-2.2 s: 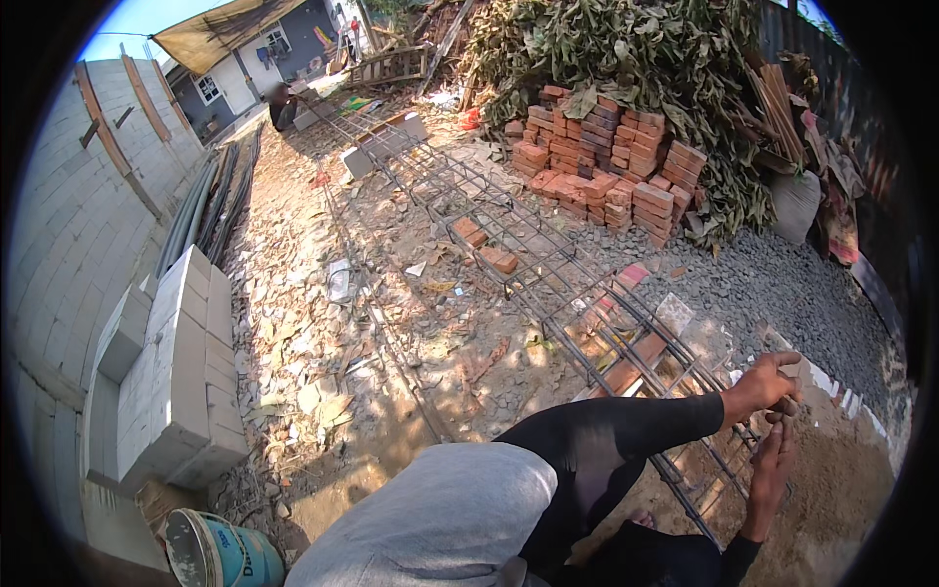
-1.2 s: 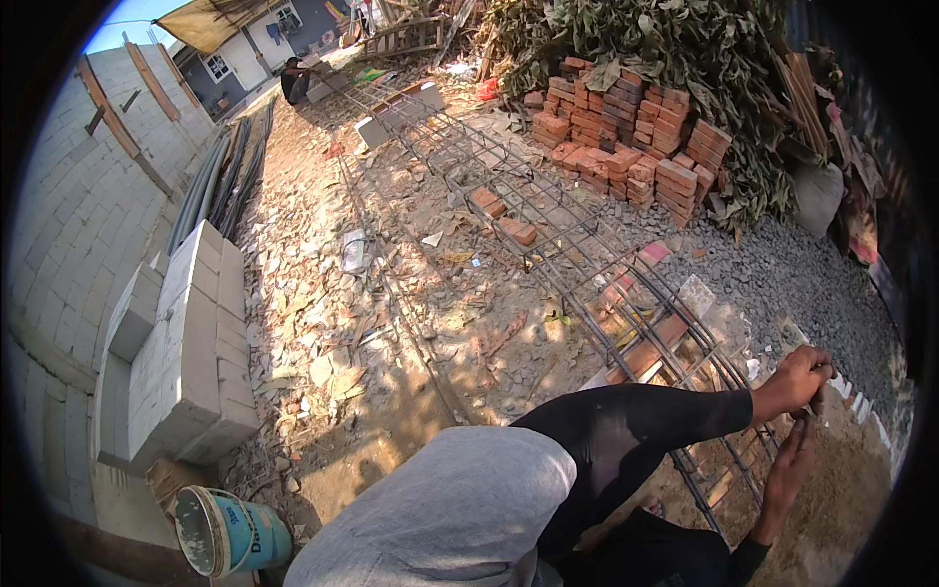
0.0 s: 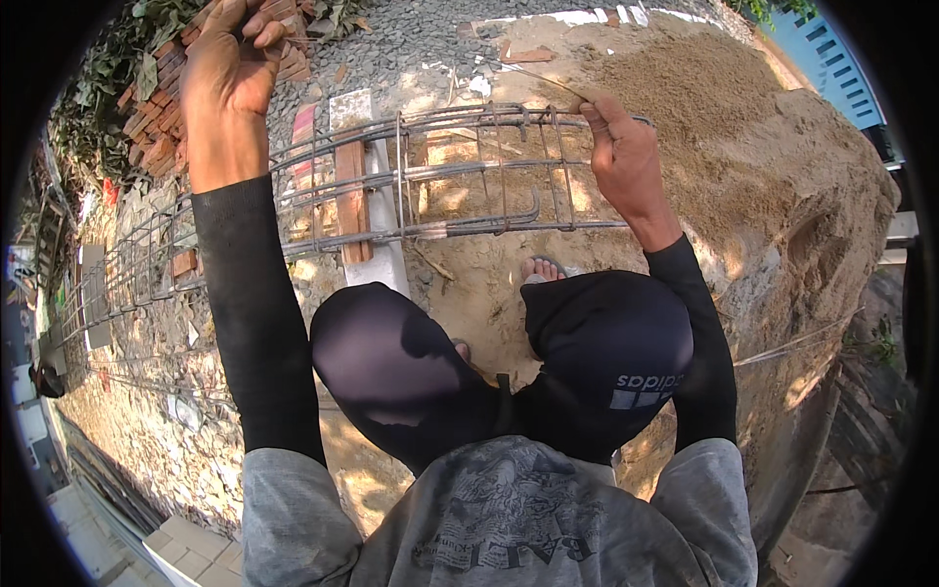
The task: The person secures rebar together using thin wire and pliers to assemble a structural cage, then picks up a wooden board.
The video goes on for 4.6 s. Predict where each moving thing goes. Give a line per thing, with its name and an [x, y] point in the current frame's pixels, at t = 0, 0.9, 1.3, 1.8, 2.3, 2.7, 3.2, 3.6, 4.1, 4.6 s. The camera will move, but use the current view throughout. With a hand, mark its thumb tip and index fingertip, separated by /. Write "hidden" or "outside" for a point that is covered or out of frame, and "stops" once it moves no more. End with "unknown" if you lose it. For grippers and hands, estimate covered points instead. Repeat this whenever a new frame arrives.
left hand: [236, 1]/outside [298, 13]/[304, 7] [346, 43]/[354, 34] [394, 135]/[420, 145] [414, 229]/[417, 226] [417, 229]/[424, 227] [423, 237]/[430, 239] [420, 236]/[426, 239] [423, 236]/[430, 245] [424, 268]/[432, 265]
right hand: [581, 119]/[580, 99] [567, 191]/[561, 170] [550, 234]/[517, 152] [538, 58]/[538, 63] [632, 225]/[622, 218] [574, 237]/[547, 239] [577, 224]/[547, 222] [578, 225]/[543, 223] [510, 285]/[494, 290] [436, 304]/[434, 311]

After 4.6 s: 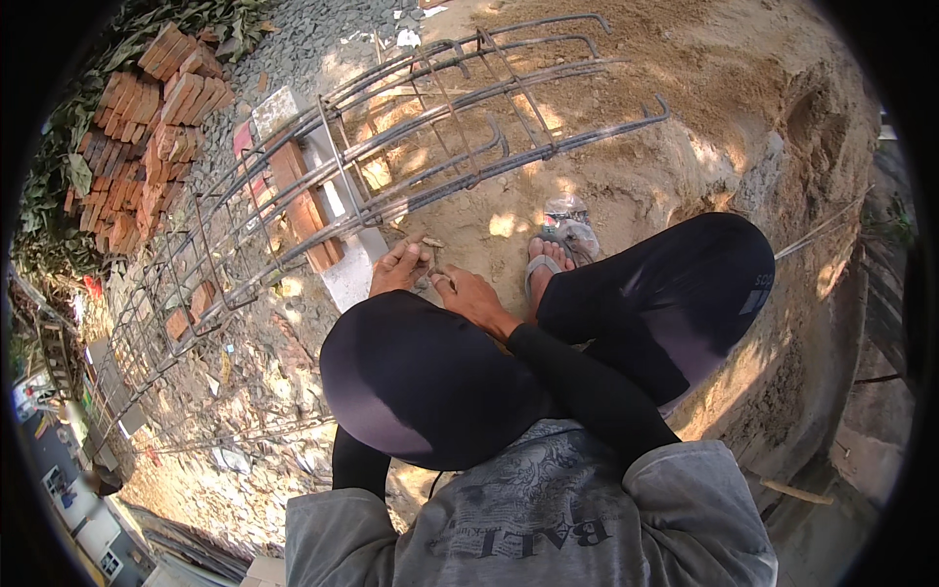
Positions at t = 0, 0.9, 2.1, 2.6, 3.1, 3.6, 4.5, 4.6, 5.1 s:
thin tie wire: [430, 270] [419, 233] [404, 221] [403, 221] [396, 223] [409, 216] [395, 227] [394, 227] [387, 233]
left hand: [413, 244]/[421, 238] [413, 239]/[399, 219] [400, 230]/[395, 221] [406, 247]/[403, 224] [394, 231]/[384, 228] [403, 210]/[397, 235] [405, 207]/[400, 211] [403, 209]/[398, 212] [392, 215]/[393, 235]
right hand: [436, 278]/[437, 285] [439, 226]/[437, 216] [408, 215]/[404, 218] [408, 219]/[407, 230] [404, 222]/[407, 223] [414, 223]/[416, 222] [421, 202]/[425, 202] [421, 203]/[424, 202] [407, 224]/[409, 225]

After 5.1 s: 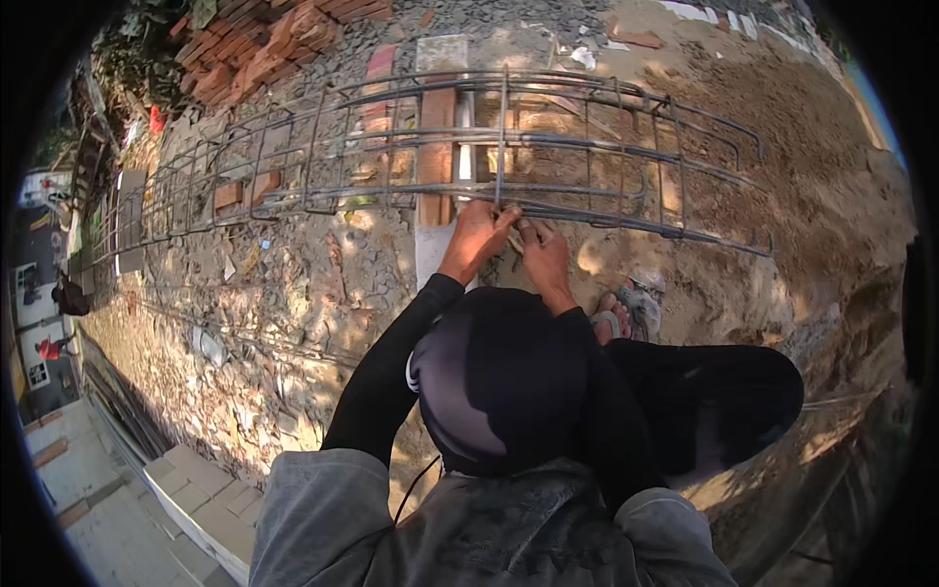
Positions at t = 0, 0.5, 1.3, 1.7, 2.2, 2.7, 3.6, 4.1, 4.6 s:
metal pliers: hidden hidden [654, 283] [654, 284] [580, 297] [540, 297] [531, 268] [538, 259] [540, 272]
thin tie wire: [515, 217] [533, 207] [522, 203] [534, 205] [531, 209] stops
left hand: [533, 205]/[519, 222] [535, 205]/[517, 197] [530, 210]/[515, 199] [536, 205]/[520, 195] [538, 203]/[523, 208] [527, 205]/[504, 206] [531, 203]/[522, 192] [526, 202]/[516, 195] [523, 202]/[511, 194]
right hand: [537, 221]/[535, 221] [646, 304]/[668, 305] [652, 300]/[663, 292] [651, 301]/[659, 297] [580, 317]/[583, 308] [553, 324]/[549, 291] [519, 296]/[535, 264] [530, 282]/[545, 249] [533, 274]/[536, 265]

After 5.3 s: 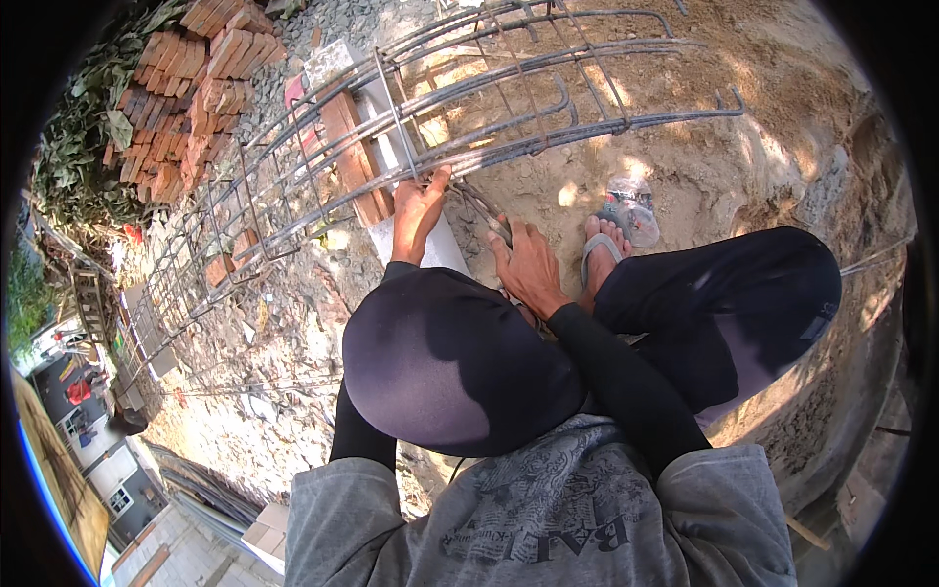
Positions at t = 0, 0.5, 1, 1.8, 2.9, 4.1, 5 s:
left hand: [444, 171]/[434, 174] [444, 169]/[437, 178] [448, 168]/[440, 173] [441, 173]/[435, 178] [463, 165]/[454, 172] [463, 163]/[453, 165] [513, 166]/[527, 190]
right hand: [486, 240]/[515, 214] [482, 230]/[474, 234] [481, 247]/[483, 232] [471, 250]/[483, 246] [493, 246]/[496, 238] [521, 231]/[523, 229] [519, 229]/[522, 230]

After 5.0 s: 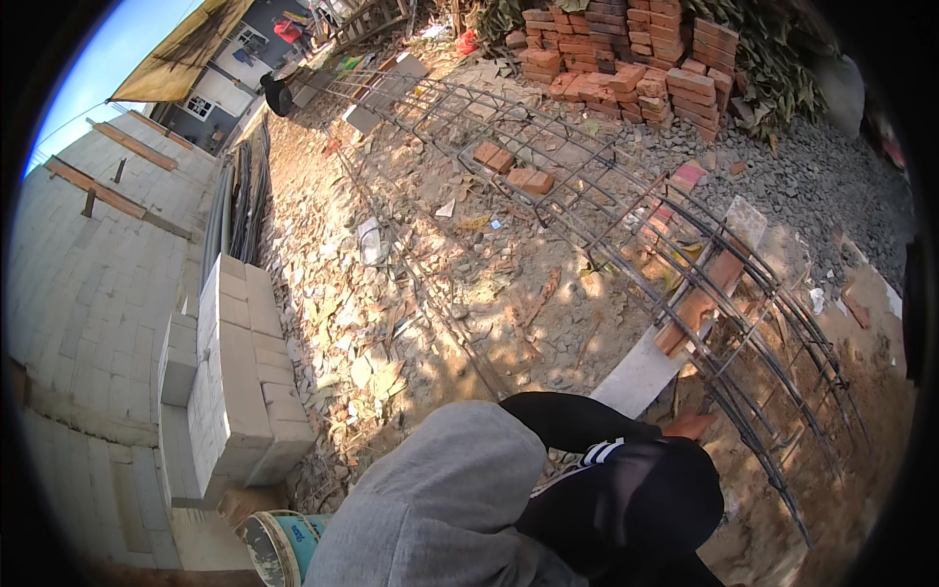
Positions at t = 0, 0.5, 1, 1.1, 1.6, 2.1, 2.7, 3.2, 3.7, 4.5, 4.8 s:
metal pliers: hidden hidden hidden [674, 430] [651, 436] [662, 434] [666, 423] stops
thin tie wire: hidden hidden hidden hidden hidden [687, 444] [692, 468] [739, 429] [738, 424] [746, 427] [744, 430]
left hand: [716, 414]/[697, 431] [703, 420]/[695, 428] [702, 429]/[690, 434] [691, 423]/[685, 422] [672, 428]/[670, 417] [676, 433]/[676, 419] [755, 426]/[742, 421] [768, 422]/[755, 409] [756, 423]/[737, 412] [754, 424]/[756, 412] [736, 429]/[773, 406]
right hand: [678, 450]/[674, 449] [675, 445]/[669, 445] [665, 461]/[656, 460] [655, 453]/[645, 451] [671, 449]/[667, 446] [672, 444]/[677, 445] [735, 458]/[724, 462] [741, 435]/[737, 426] [741, 431]/[737, 418] [745, 436]/[738, 423] [744, 439]/[739, 425]

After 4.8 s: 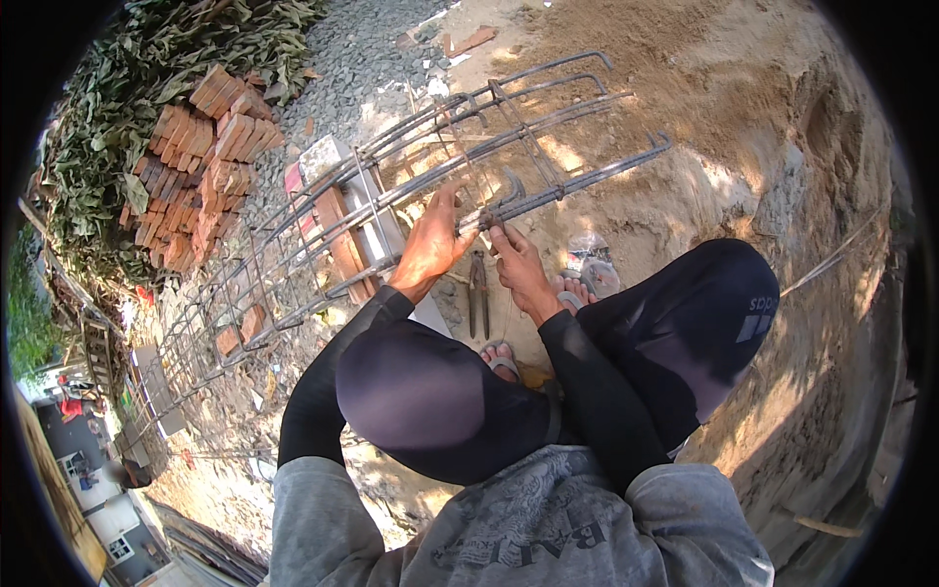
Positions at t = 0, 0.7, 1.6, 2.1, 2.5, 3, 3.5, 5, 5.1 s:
thin tie wire: [489, 223] [491, 222] [512, 229] [538, 222] [492, 214] [485, 217] stops
left hand: [477, 236]/[471, 186] [473, 233]/[467, 179] [477, 232]/[484, 188] [489, 224]/[496, 185] [485, 225]/[496, 187] [476, 221]/[478, 190] [478, 225]/[477, 202] [479, 224]/[466, 216] [478, 223]/[465, 217]
right hand: [493, 228]/[486, 226] [496, 228]/[488, 233] [524, 233]/[528, 238] [551, 238]/[548, 247] [500, 204]/[511, 209] [489, 214]/[502, 218] [485, 223]/[495, 222] [480, 226]/[483, 232] [480, 226]/[483, 232]

